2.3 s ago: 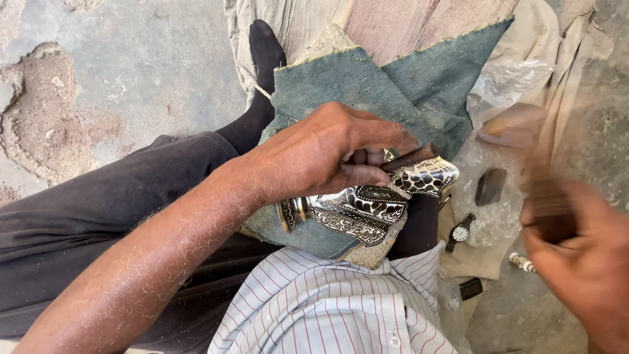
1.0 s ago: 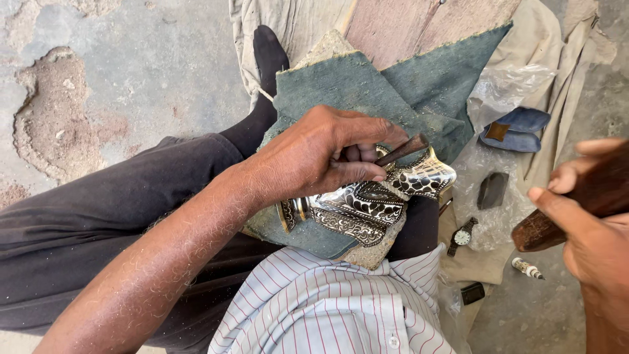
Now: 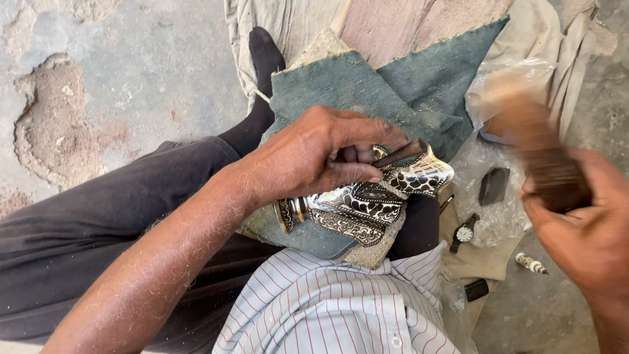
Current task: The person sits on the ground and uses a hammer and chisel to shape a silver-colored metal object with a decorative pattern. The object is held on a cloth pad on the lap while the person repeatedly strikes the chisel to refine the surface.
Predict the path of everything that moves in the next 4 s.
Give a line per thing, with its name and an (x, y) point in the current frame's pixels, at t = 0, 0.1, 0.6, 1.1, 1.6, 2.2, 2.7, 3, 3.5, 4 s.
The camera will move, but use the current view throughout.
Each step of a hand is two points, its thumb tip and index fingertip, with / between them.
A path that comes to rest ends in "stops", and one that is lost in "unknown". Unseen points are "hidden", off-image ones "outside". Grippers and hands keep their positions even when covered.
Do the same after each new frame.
wooden mallet stick: (539, 148) (591, 160) (554, 276) (569, 229) (494, 139) (477, 144) (471, 152) (551, 112) (586, 95) (481, 156)
small dark metal chisel: (398, 155) (398, 156) (353, 118) (355, 169) (363, 169) (359, 170) (354, 170) (354, 168) (356, 165) (358, 172)
left hand: (383, 183)/(410, 140) (380, 183)/(408, 141) (365, 164)/(365, 123) (367, 197)/(344, 183) (366, 197)/(364, 161) (368, 196)/(358, 166) (364, 192)/(354, 157) stops
right hand: (524, 190)/(533, 160) (521, 182)/(535, 154) (499, 254)/(512, 245) (525, 249)/(563, 209) (554, 186)/(554, 154) (552, 198)/(522, 168) (541, 180)/(524, 146) (557, 178)/(532, 146) (545, 164)/(540, 134) (543, 177)/(530, 150)

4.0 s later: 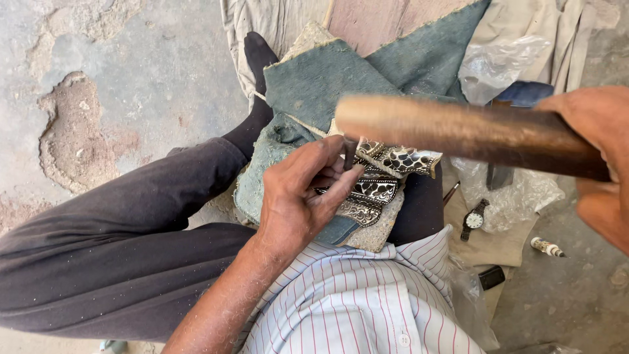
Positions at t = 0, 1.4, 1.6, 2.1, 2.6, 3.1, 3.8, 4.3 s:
wooden mallet stick: (477, 133) (546, 69) (515, 88) (490, 123) (494, 87) (488, 82) (579, 56) (474, 112)
small dark metal chisel: (350, 152) (356, 142) (356, 141) (355, 145) (354, 142) (353, 138) stops
left hand: (357, 172)/(344, 139) (360, 171)/(354, 131) (358, 172)/(356, 132) (358, 170)/(354, 132) (359, 170)/(354, 132) (357, 168)/(352, 124) (358, 167)/(353, 124) (356, 167)/(347, 127)
right hand: (540, 148)/(525, 121) (565, 158)/(552, 146) (558, 158)/(547, 147) (555, 157)/(543, 151) (550, 146)/(538, 131) (542, 140)/(530, 112) (558, 144)/(543, 96) (549, 157)/(539, 120)

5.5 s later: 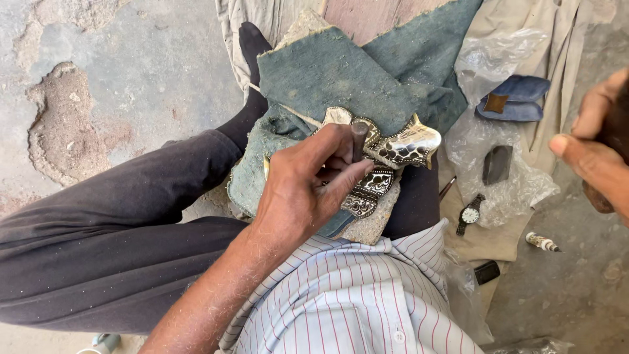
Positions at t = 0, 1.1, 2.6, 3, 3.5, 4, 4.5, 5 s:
wooden mallet stick: (615, 138) (498, 87) (531, 83) (483, 133) (487, 118) (586, 191) (504, 174) (499, 176)
small dark metal chisel: (358, 143) (359, 145) (357, 142) (359, 147) (360, 156) (382, 153) (390, 161) (389, 165)
left hand: (368, 171)/(350, 150) (369, 168)/(358, 139) (363, 165)/(356, 135) (362, 165)/(357, 135) (363, 165)/(361, 143) (378, 181)/(381, 148) (383, 185)/(395, 148) (384, 188)/(392, 156)
right hand: (557, 148)/(566, 123) (554, 169)/(518, 141) (561, 168)/(548, 124) (577, 173)/(560, 123) (567, 157)/(554, 131) (532, 211)/(556, 196) (521, 224)/(550, 204) (529, 226)/(557, 206)

